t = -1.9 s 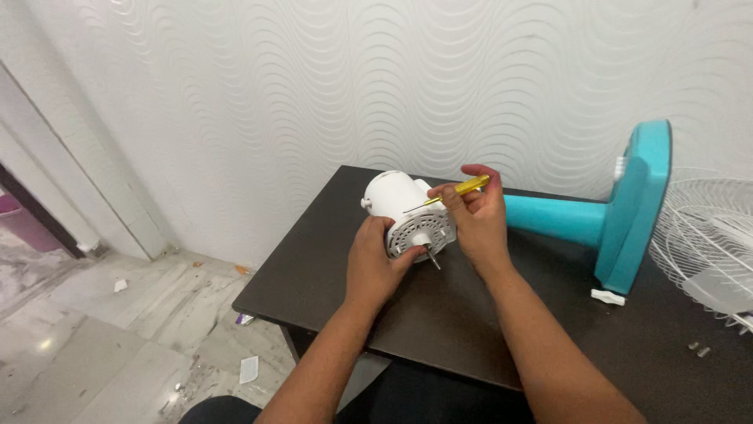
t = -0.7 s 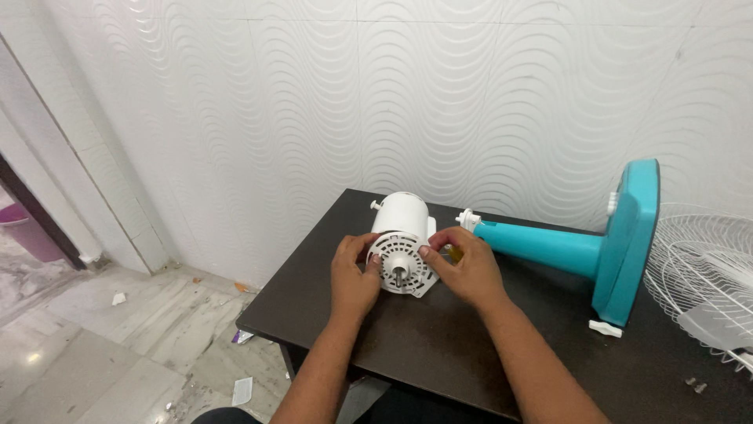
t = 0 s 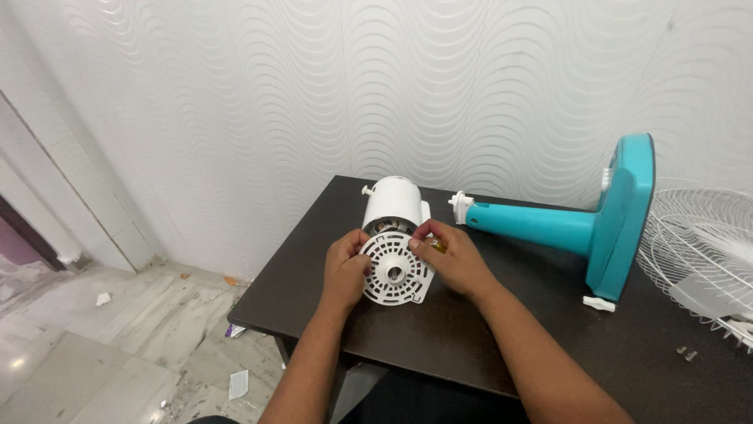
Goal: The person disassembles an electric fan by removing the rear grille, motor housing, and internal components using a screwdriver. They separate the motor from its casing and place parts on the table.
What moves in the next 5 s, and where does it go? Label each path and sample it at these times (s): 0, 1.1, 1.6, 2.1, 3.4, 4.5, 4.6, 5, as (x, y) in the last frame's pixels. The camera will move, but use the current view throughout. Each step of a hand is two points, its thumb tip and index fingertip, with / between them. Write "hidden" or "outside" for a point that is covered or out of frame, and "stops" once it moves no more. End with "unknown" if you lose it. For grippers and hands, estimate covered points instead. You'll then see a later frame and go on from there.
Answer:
yellow-handled screwdriver: (438, 245) hidden (473, 244) (473, 230) outside outside outside outside
round white perforated motor cover plate: (395, 270) (437, 235) (448, 185) (457, 189) outside outside outside outside
right hand: (410, 244)/(416, 244) (463, 210)/(454, 207) (473, 204)/(471, 209) (445, 222)/(445, 221) outside outside outside outside

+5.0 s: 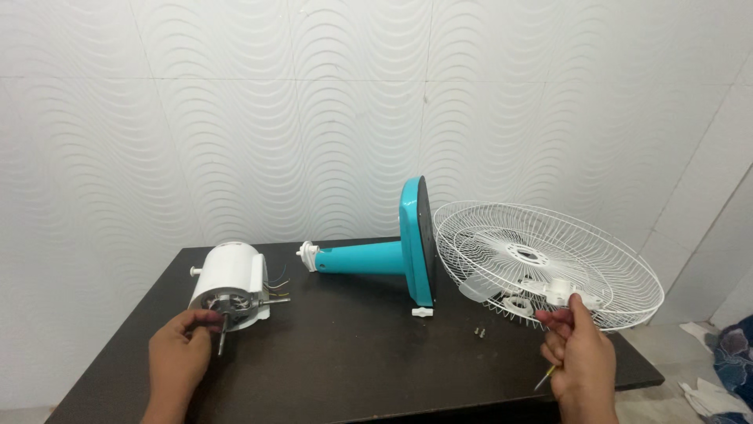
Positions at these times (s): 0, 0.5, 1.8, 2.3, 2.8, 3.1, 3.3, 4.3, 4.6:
yellow-handled screwdriver: (547, 376) (389, 334) (319, 291) hidden hidden hidden hidden (332, 302) (332, 302)
white cylindrical motor housing: (231, 272) (226, 278) (234, 282) (252, 296) (256, 309) (265, 316) (265, 313) (230, 310) (231, 312)
metal fan motor with shaft: (228, 305) (228, 308) (216, 309) (221, 317) (213, 330) (220, 328) (221, 329) (161, 319) (164, 329)
left hand: (199, 333)/(219, 320) (215, 324)/(216, 320) (201, 322)/(201, 331) (203, 322)/(205, 323) (205, 326)/(210, 322) (215, 328)/(223, 325) (216, 327)/(224, 325) (189, 303)/(213, 292) (148, 309)/(169, 283)
right hand: (579, 302)/(564, 319) (369, 329)/(355, 338) (323, 305)/(324, 301) (292, 286)/(309, 270) (305, 276)/(300, 282) (284, 306)/(302, 274) (281, 310)/(296, 266) (233, 348)/(269, 260) (249, 327)/(276, 260)

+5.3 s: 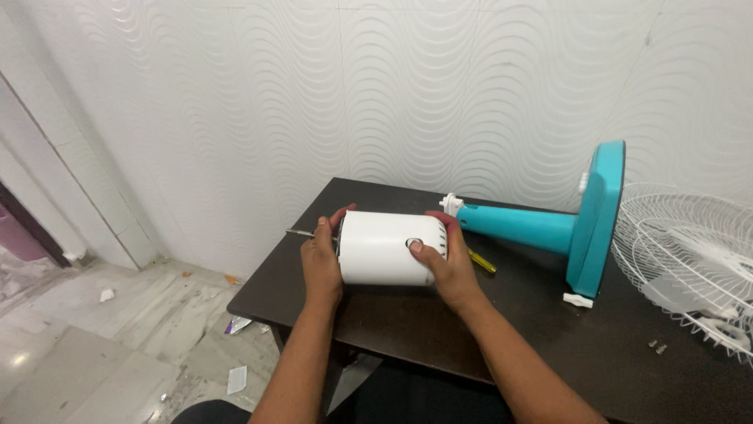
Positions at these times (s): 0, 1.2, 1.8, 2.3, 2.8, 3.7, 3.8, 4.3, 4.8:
yellow-handled screwdriver: (478, 258) (478, 258) (478, 258) (478, 258) (478, 258) (451, 253) (444, 240) (441, 250) (438, 249)
white cylindrical motor housing: (392, 249) outside outside outside (748, 258) stops
metal fan motor with shaft: (335, 241) (368, 242) (364, 243) (360, 261) (362, 255) (350, 257) (353, 257) (376, 250) (372, 259)
left hand: (322, 216)/(351, 209) (328, 216)/(350, 214) (328, 222)/(347, 222) (312, 228)/(345, 229) (317, 224)/(344, 230) (316, 233)/(268, 245) (311, 232)/(262, 241) (382, 234)/(370, 226) (384, 229)/(366, 222)
right hand: (415, 245)/(426, 216) outside outside outside (692, 301)/(704, 299) (451, 254)/(462, 250) (442, 249)/(452, 246) (427, 243)/(437, 246) (426, 244)/(431, 245)

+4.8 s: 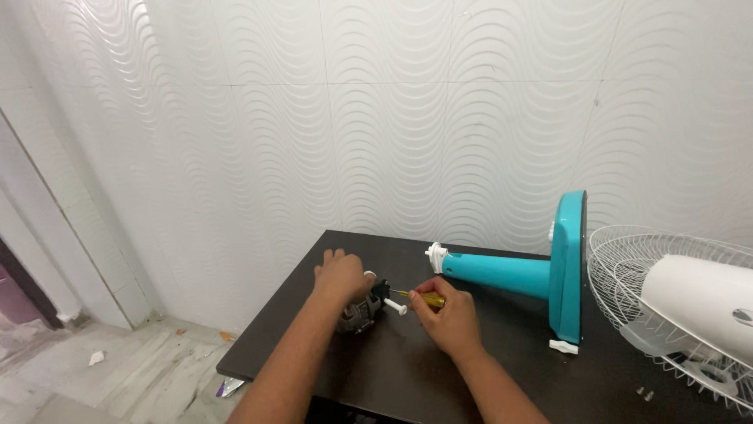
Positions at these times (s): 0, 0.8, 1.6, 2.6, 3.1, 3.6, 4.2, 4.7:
left hand: (373, 278)/(356, 271) (379, 295)/(379, 285) (381, 293)/(379, 284) (379, 292)/(379, 284) (379, 292)/(384, 282) (381, 295)/(387, 284) (381, 299)/(381, 289) (381, 303)/(381, 289)

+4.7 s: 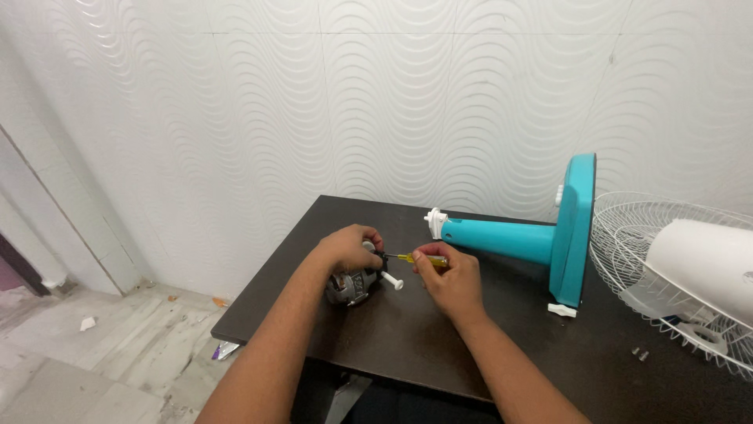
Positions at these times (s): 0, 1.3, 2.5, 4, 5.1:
yellow-handled screwdriver: (419, 259) (417, 260) (431, 249) (428, 241) (413, 265)
metal fan motor with shaft: (354, 284) (353, 282) (374, 272) (374, 272) (369, 264)
left hand: (376, 268)/(375, 253) (375, 263)/(376, 252) (380, 281)/(383, 245) (382, 287)/(387, 266) (377, 270)/(377, 253)
right hand: (416, 254)/(416, 257) (412, 256)/(415, 253) (426, 248)/(430, 228) (421, 245)/(424, 230) (400, 271)/(407, 267)

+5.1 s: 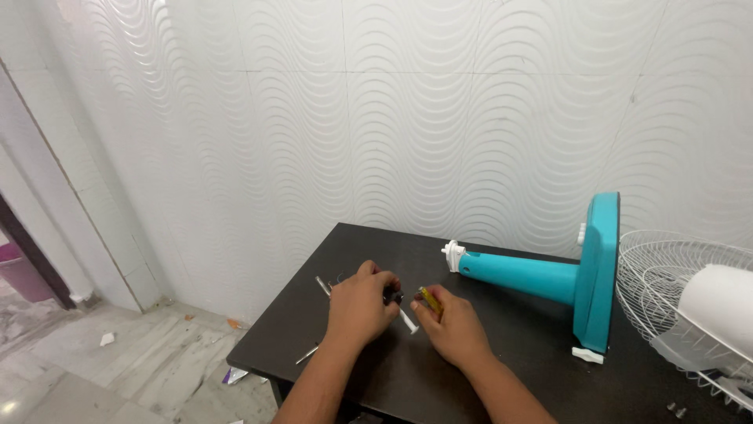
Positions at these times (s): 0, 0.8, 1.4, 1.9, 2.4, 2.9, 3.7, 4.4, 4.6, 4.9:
metal fan motor with shaft: (386, 298) (387, 323) (385, 321) (386, 324) (380, 324) (378, 320) (375, 325) (372, 327) (377, 328) (380, 329)
left hand: (394, 305)/(394, 287) (406, 308)/(404, 297) (406, 310)/(402, 296) (397, 313)/(402, 301) (394, 305)/(398, 288) stops
right hand: (417, 306)/(424, 302) (414, 310)/(421, 307) (408, 310)/(418, 301) (415, 314)/(425, 305) (440, 312)/(447, 300) (428, 301)/(443, 297) (446, 303)/(444, 298) (441, 309)/(441, 299) (442, 310)/(443, 303) (444, 311)/(447, 305)

